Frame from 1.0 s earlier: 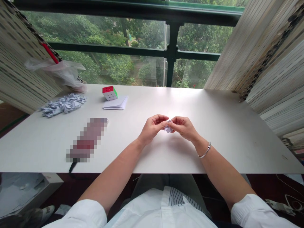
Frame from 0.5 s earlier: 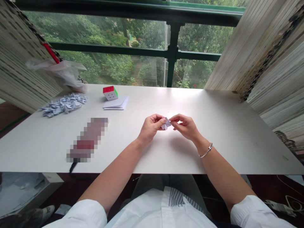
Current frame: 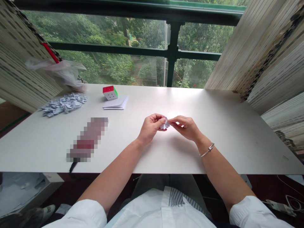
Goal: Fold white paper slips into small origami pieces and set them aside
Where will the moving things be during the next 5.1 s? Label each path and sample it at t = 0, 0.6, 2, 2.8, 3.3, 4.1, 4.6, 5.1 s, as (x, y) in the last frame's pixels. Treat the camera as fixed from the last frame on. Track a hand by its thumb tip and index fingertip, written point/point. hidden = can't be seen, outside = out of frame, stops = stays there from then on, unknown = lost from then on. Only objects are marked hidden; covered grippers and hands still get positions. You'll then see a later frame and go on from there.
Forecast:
small folded white paper slip: (165, 124) (165, 123) (167, 122) (167, 122) (170, 123) (170, 123) (165, 119) (163, 118)
left hand: (167, 119)/(166, 119) (168, 120)/(166, 118) (170, 121)/(166, 119) (170, 122)/(166, 119) (171, 122)/(169, 121) (171, 123)/(170, 123) (167, 118)/(165, 119) (167, 118)/(163, 114)

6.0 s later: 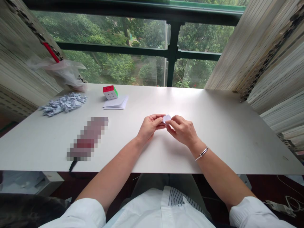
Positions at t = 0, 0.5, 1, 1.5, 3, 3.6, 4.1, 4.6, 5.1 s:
small folded white paper slip: (167, 119) (168, 119) (166, 130) (165, 128) stops
left hand: (165, 119)/(167, 116) (166, 120)/(167, 117) (163, 129)/(164, 131) stops
right hand: (169, 125)/(167, 124) (169, 124)/(168, 123) (168, 131)/(167, 131) (169, 129)/(168, 131) (169, 129)/(168, 130) (169, 128)/(167, 131) (169, 129)/(169, 132) stops

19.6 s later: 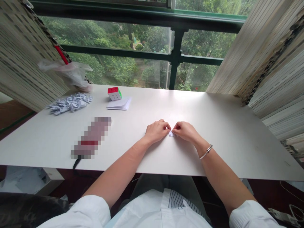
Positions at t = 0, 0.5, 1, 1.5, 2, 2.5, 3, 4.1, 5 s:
small folded white paper slip: (171, 134) (171, 133) (169, 123) (170, 120) (170, 120) (170, 120) (169, 119) (168, 124) (171, 120)
left hand: (169, 130)/(170, 131) (169, 129)/(169, 128) (168, 122)/(164, 120) (170, 122)/(167, 118) (171, 122)/(167, 119) (171, 123)/(167, 119) (169, 120)/(165, 115) (170, 125)/(167, 115) (172, 125)/(168, 121)
right hand: (175, 131)/(176, 133) (174, 131)/(175, 132) (172, 124)/(172, 122) (171, 123)/(172, 124) (170, 122)/(173, 124) (170, 122)/(173, 118) (171, 121)/(173, 117) (171, 126)/(170, 126) (173, 125)/(171, 125)

